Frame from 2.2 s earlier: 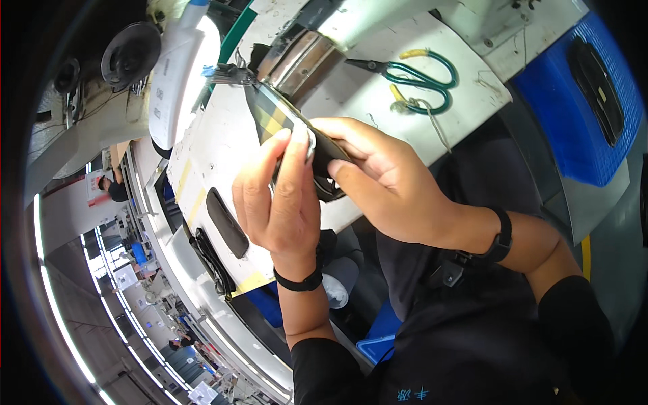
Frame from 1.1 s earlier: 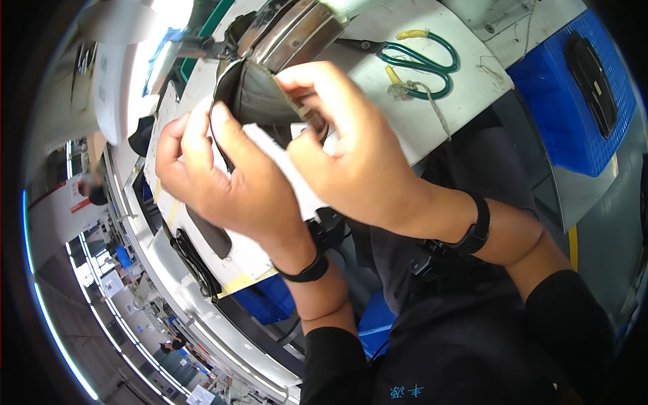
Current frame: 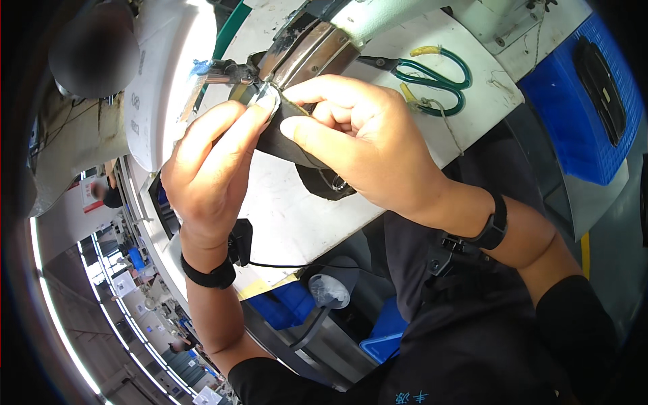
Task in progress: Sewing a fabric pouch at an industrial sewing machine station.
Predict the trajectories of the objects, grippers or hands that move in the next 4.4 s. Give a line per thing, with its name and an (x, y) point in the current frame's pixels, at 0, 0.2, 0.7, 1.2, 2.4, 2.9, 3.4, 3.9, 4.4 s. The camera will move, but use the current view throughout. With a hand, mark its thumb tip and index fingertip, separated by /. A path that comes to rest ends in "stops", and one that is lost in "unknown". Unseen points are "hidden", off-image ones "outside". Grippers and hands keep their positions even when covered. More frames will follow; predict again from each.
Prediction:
plaid fabric zipper pouch: (294, 144) (289, 142) (288, 135) (298, 139) (291, 125) (300, 116) (308, 152) (300, 154) (293, 156)
left hand: (256, 129)/(259, 107) (258, 124)/(262, 102) (254, 121)/(260, 99) (265, 116)/(262, 97) (282, 124)/(276, 95) (286, 116)/(274, 96) (278, 137)/(271, 117) (264, 140)/(263, 116) (250, 150)/(258, 118)
right hand: (296, 129)/(293, 116) (290, 122)/(290, 112) (288, 121)/(292, 112) (288, 120)/(295, 112) (308, 128)/(299, 114) (310, 130)/(297, 114) (340, 160)/(317, 129) (337, 171)/(316, 145) (327, 170)/(306, 131)

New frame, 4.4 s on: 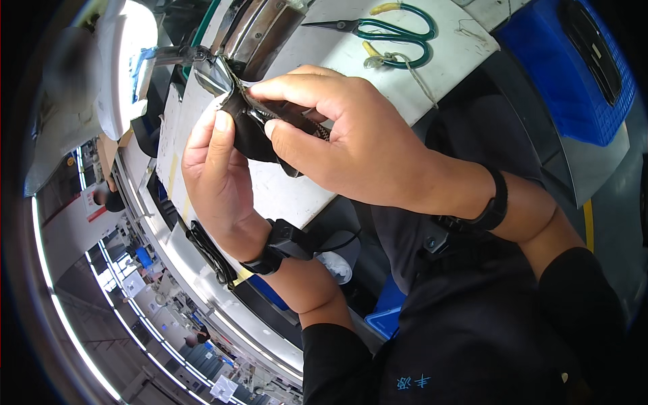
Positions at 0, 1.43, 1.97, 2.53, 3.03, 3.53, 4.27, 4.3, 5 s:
plaid fabric zipper pouch: (253, 122) (253, 106) (254, 108) (251, 115) (253, 119) (243, 121) (240, 125) (241, 125) (276, 125)
left hand: (215, 122)/(223, 94) (231, 89)/(225, 74) (230, 89)/(223, 71) (203, 96)/(190, 91) (232, 99)/(223, 78) (223, 90)/(217, 72) (217, 94)/(217, 73) (217, 94)/(218, 73) (228, 81)/(225, 70)
right hand: (280, 129)/(259, 96) (274, 97)/(258, 87) (268, 86)/(250, 80) (284, 106)/(269, 89) (260, 91)/(255, 82) (246, 79)/(249, 79) (249, 83)/(256, 80) (248, 83)/(254, 80) (246, 78)/(279, 88)

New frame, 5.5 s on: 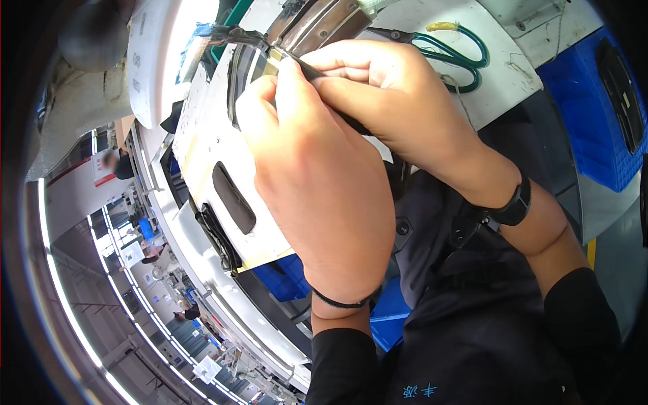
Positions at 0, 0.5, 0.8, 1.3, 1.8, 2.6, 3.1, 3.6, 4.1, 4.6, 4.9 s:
plaid fabric zipper pouch: (319, 101) (308, 113) (306, 115) (287, 105) (277, 81) (306, 93) (301, 99) (282, 100) (274, 118) (280, 123) (285, 120)
left hand: (311, 90)/(294, 69) (344, 160)/(354, 122) (361, 163)/(353, 136) (360, 151)/(346, 128) (312, 98)/(306, 80) (296, 92)/(286, 78) (283, 82)/(276, 70) (251, 79)/(239, 72) (242, 75)/(238, 59) (235, 95)/(252, 67) (240, 106)/(259, 68)
right hand: (317, 87)/(302, 78) (378, 141)/(349, 114) (382, 152)/(351, 122) (369, 131)/(338, 109) (336, 74)/(313, 62) (338, 110)/(327, 83) (322, 87)/(312, 73) (310, 77)/(307, 64) (318, 100)/(322, 92) (309, 145)/(355, 155) (300, 96)/(332, 107)

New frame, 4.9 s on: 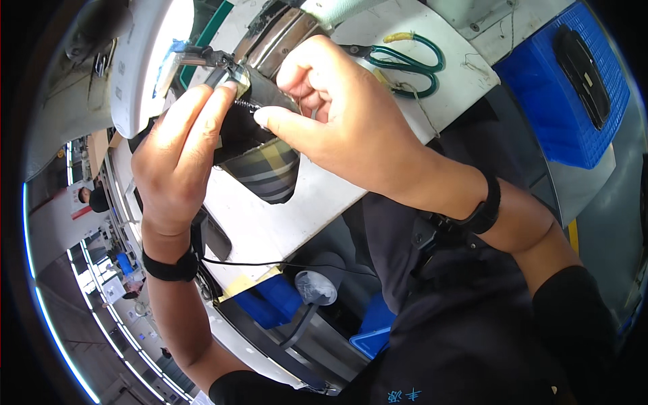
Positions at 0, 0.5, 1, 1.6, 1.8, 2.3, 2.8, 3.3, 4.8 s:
plaid fabric zipper pouch: (251, 137) (251, 137) (251, 147) (259, 141) (262, 140) (270, 137) (245, 120) (255, 129) (264, 111)
left hand: (209, 126)/(226, 87) (222, 108)/(231, 85) (226, 104)/(235, 85) (226, 109)/(224, 90) (231, 102)/(232, 87) (242, 103)/(237, 85) (234, 128)/(225, 116) (207, 128)/(212, 114) (254, 109)/(248, 87)
right hand: (264, 112)/(295, 121) (261, 107)/(287, 118) (260, 103)/(283, 120) (277, 102)/(301, 104) (274, 100)/(298, 108) (272, 97)/(292, 98) (277, 140)/(302, 133) (301, 120)/(282, 83) (281, 108)/(256, 96)

